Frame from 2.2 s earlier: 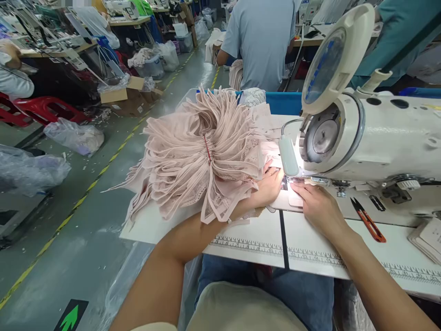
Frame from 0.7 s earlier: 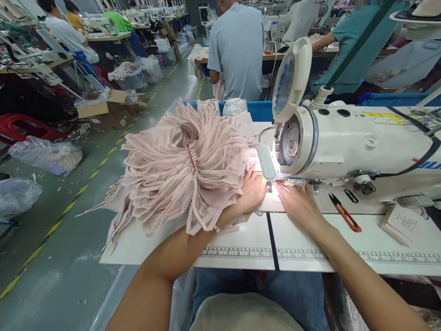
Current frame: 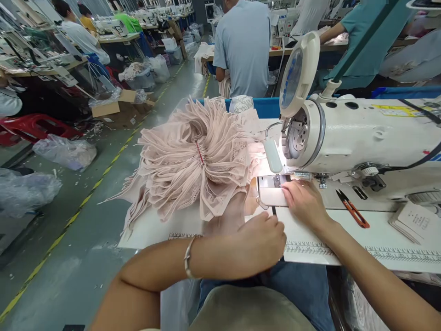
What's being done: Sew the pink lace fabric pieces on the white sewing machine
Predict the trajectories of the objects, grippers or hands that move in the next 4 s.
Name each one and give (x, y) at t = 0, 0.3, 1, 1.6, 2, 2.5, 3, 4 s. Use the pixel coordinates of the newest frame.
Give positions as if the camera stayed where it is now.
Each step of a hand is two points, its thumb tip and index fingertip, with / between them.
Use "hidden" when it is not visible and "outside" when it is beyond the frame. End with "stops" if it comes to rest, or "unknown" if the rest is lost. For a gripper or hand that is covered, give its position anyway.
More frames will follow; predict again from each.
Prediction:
small pale pink label: hidden hidden hidden (419, 218) (412, 217) (299, 192) (284, 194) (285, 194)
left hand: (261, 235)/(263, 238) (218, 215)/(230, 212) (258, 207)/(272, 201) (259, 198)/(263, 203) (257, 203)/(268, 195) (276, 210)/(281, 205) (270, 203)/(272, 200) (273, 206)/(280, 198)
right hand: (283, 189)/(279, 190) (244, 212)/(241, 196) (339, 211)/(336, 208) (407, 225)/(411, 223) (412, 217)/(412, 217) (306, 184)/(306, 182) (291, 192)/(290, 195) (286, 187)/(287, 193)

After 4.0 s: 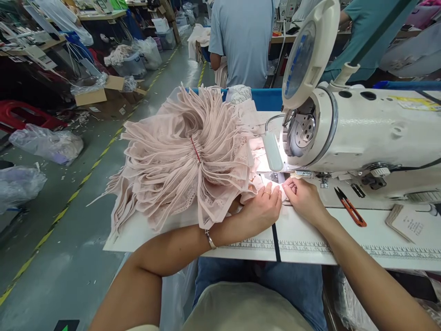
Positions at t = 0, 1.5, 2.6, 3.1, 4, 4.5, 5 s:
left hand: (270, 204)/(278, 195) (273, 195)/(278, 191) (272, 196)/(279, 189) (260, 185)/(267, 186) (265, 188)/(271, 192) (262, 189)/(269, 191) (265, 186)/(271, 190)
right hand: (284, 185)/(285, 191) (293, 189)/(275, 178) (289, 188)/(275, 177) (292, 190)/(275, 188) (296, 189)/(279, 190) (293, 193)/(276, 195) (292, 190)/(277, 191)

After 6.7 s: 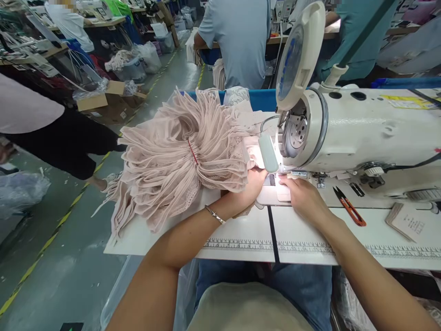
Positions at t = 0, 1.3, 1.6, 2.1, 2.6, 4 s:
right hand: (293, 189)/(279, 185) (291, 188)/(276, 178) (290, 188)/(276, 177) (290, 187)/(277, 178) (291, 187)/(279, 177) (294, 198)/(292, 198)

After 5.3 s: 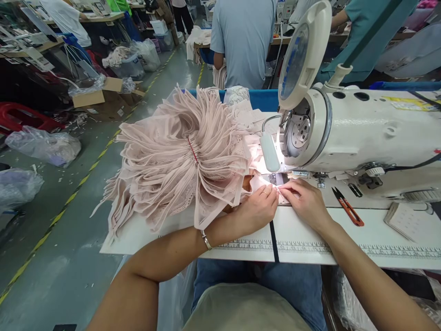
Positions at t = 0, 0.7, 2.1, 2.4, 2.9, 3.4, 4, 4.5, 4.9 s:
small pale pink label: (281, 195) (281, 188) (280, 185) (280, 184) (276, 184) stops
left hand: (270, 201)/(276, 194) (273, 198)/(276, 196) (268, 193)/(275, 189) (269, 192)/(275, 188) (259, 186)/(265, 187) (260, 190)/(272, 183) (271, 189)/(271, 193) (267, 188)/(269, 193) (265, 187)/(269, 194)
right hand: (284, 188)/(281, 192) (293, 189)/(274, 180) (292, 189)/(273, 179) (291, 189)/(273, 177) (293, 189)/(276, 189) (294, 190)/(276, 185) (294, 189)/(278, 191) (296, 191)/(279, 192) (291, 194)/(275, 197)

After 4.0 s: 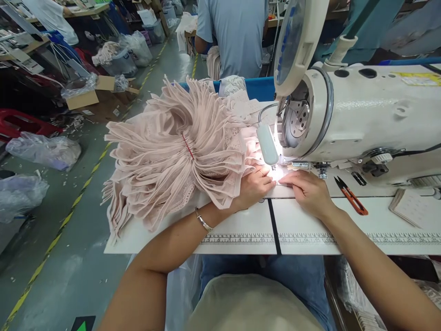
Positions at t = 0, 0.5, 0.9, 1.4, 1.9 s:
left hand: (271, 182)/(271, 186) (267, 182)/(269, 186) (264, 181)/(269, 187) (261, 183)/(269, 186) (267, 177)/(271, 182)

